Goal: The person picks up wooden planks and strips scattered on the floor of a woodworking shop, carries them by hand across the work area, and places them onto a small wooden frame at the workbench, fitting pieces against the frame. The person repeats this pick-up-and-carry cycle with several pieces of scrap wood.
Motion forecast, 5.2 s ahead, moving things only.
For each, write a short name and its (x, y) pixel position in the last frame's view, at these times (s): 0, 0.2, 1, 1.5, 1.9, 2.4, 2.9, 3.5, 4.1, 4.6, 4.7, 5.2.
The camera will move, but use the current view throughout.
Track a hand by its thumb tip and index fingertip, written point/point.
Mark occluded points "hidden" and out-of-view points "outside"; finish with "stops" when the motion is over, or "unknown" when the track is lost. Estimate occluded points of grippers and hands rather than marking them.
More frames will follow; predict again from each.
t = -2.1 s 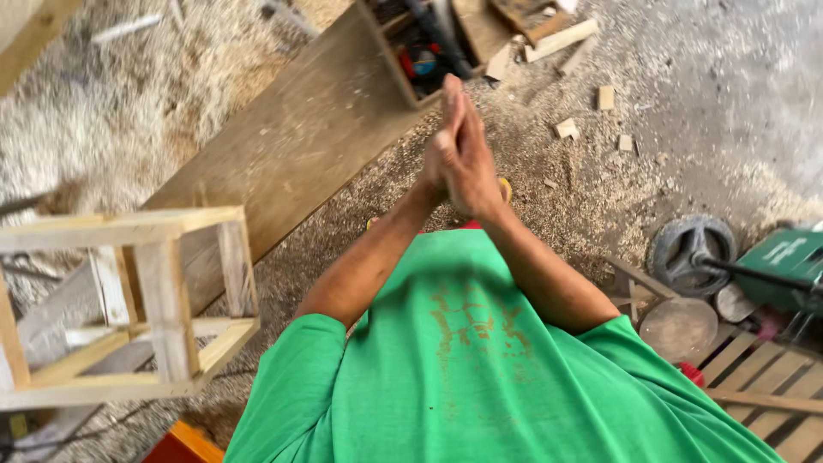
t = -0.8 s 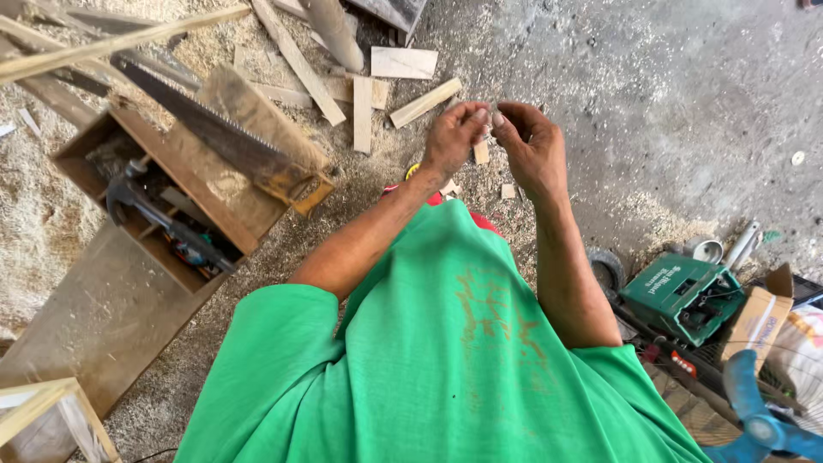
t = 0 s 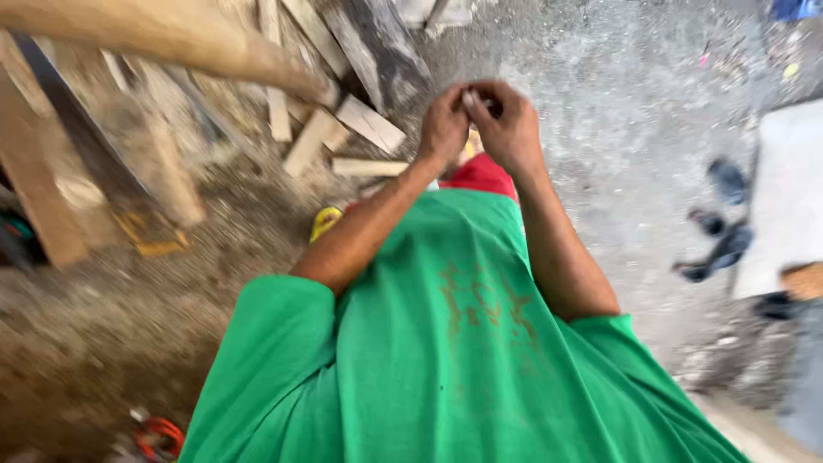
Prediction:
wide pale wooden plank: (293, 109) (293, 109) (293, 109) (293, 109) (293, 109) (285, 128) (280, 115) (287, 128) (287, 146) (303, 134) (303, 138) (310, 143)
left hand: (473, 94)/(481, 89) (479, 73)/(474, 67) (398, 225)/(396, 219) (348, 217)/(345, 213) (325, 172)/(326, 171) (315, 152)/(311, 152) (296, 138)/(301, 130) (301, 147)/(307, 139) (282, 150)/(295, 146) (322, 150)/(314, 143) (325, 152)/(315, 142) (303, 147)/(295, 127)
right hand: (471, 99)/(473, 90) (470, 56)/(468, 46) (399, 231)/(397, 220) (353, 200)/(354, 195) (321, 174)/(328, 168) (303, 148)/(316, 120) (307, 140)/(317, 129) (306, 122)/(318, 103) (303, 160)/(311, 144) (300, 135)/(316, 115) (300, 146)/(315, 113) (306, 118)/(293, 120)

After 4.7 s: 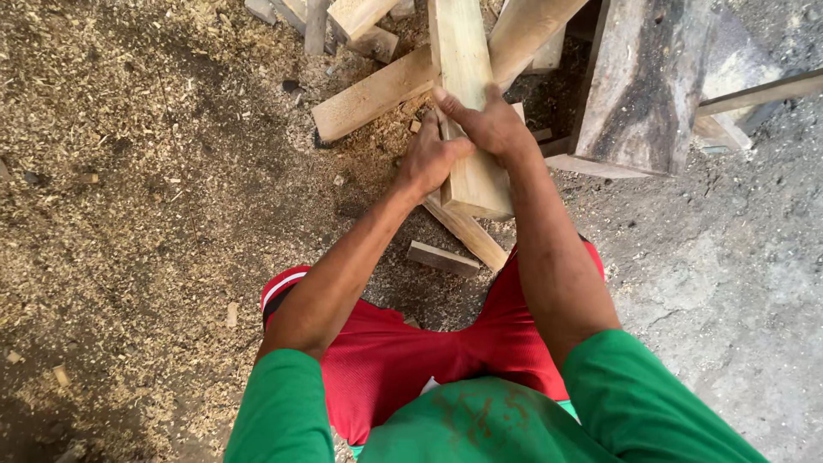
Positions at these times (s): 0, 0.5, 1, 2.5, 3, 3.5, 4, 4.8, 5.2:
wide pale wooden plank: (467, 90) (485, 103) (459, 104) (449, 94) (449, 71) (447, 23) hidden hidden hidden
left hand: (468, 146)/(456, 123) (465, 97)/(470, 62) (413, 89)/(440, 104) (432, 98)/(423, 126) (424, 109)/(412, 117) (379, 188)/(347, 197) unknown
right hand: (436, 103)/(488, 86) (515, 59)/(471, 53) (420, 134)/(493, 65) (498, 59)/(474, 55) (440, 71)/(486, 29) (404, 167)/(358, 123) outside unknown

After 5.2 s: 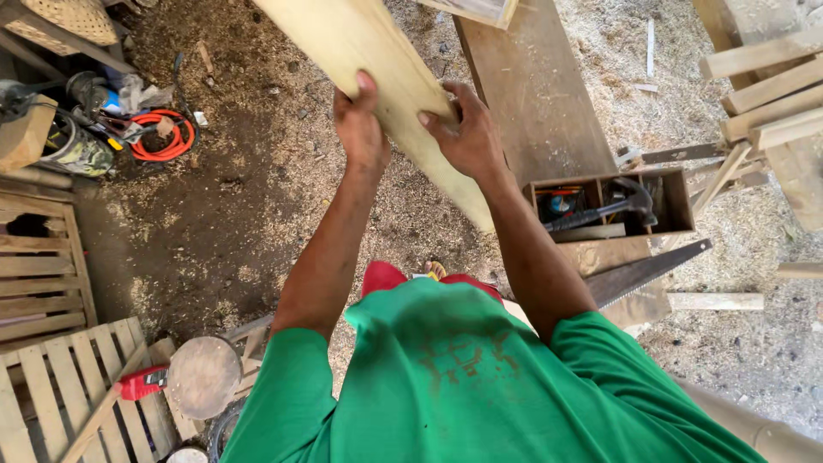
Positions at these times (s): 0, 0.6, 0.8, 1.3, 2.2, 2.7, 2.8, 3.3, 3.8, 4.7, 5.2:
wide pale wooden plank: (392, 90) (535, 4) outside outside outside outside stops
left hand: (366, 74)/(362, 63) outside outside outside outside outside outside outside stops
right hand: (428, 115)/(444, 93) (523, 9)/outside outside outside outside outside outside outside outside outside outside

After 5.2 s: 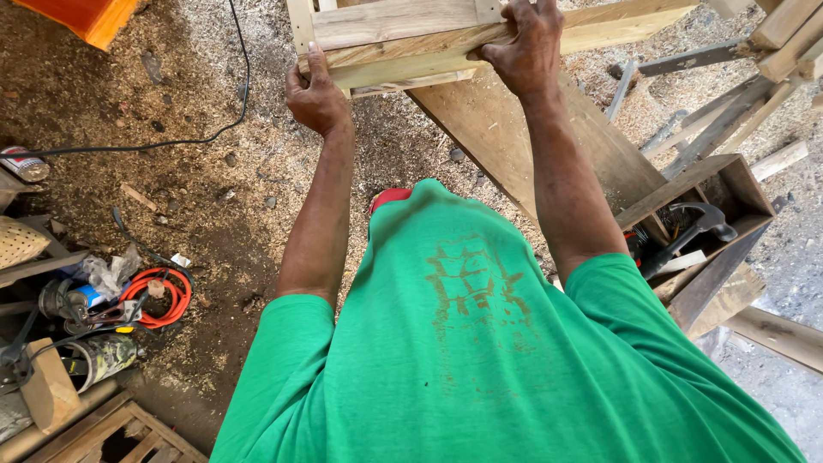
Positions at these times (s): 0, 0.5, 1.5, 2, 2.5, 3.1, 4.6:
wide pale wooden plank: (495, 44) (496, 42) (574, 134) (575, 179) (565, 196) (597, 210) hidden
left hand: (309, 42)/(311, 57) (313, 35)/(317, 51) (550, 139)/(555, 114) (561, 176)/(566, 157) (571, 209)/(560, 184) (616, 371)/(609, 361) outside
right hand: (465, 50)/(501, 14) (467, 48)/(504, 12) (655, 71)/(639, 79) (608, 168)/(612, 164) (564, 216)/(559, 211) (640, 355)/(640, 352) outside

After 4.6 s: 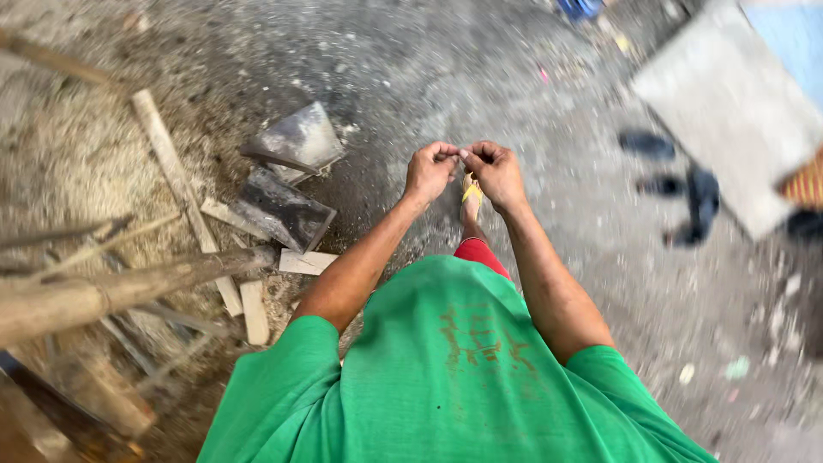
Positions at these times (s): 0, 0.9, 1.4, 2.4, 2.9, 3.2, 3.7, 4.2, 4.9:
left hand: (459, 150)/(462, 146) outside outside outside outside outside outside outside outside
right hand: (459, 146)/(459, 149) outside outside outside outside outside outside outside outside

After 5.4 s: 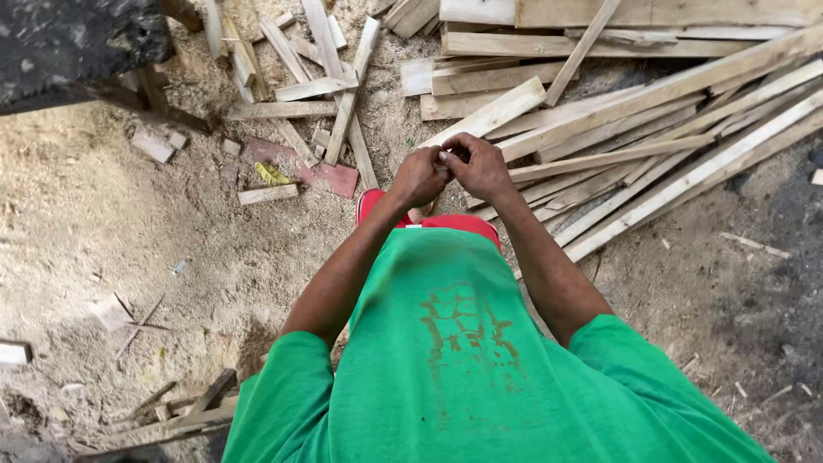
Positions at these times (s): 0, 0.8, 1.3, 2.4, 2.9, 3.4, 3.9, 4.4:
weathered plank with split end: (415, 15) (415, 15) (415, 15) (415, 15) outside outside (471, 1) (459, 3)
left hand: (456, 170)/(445, 159) (458, 83)/(457, 69) (456, 100)/(454, 94) (454, 18)/(447, 4) (447, 18)/(440, 3) outside outside (455, 3)/outside
right hand: (444, 157)/(446, 147) (450, 58)/(454, 52) (458, 77)/(462, 77) outside unknown

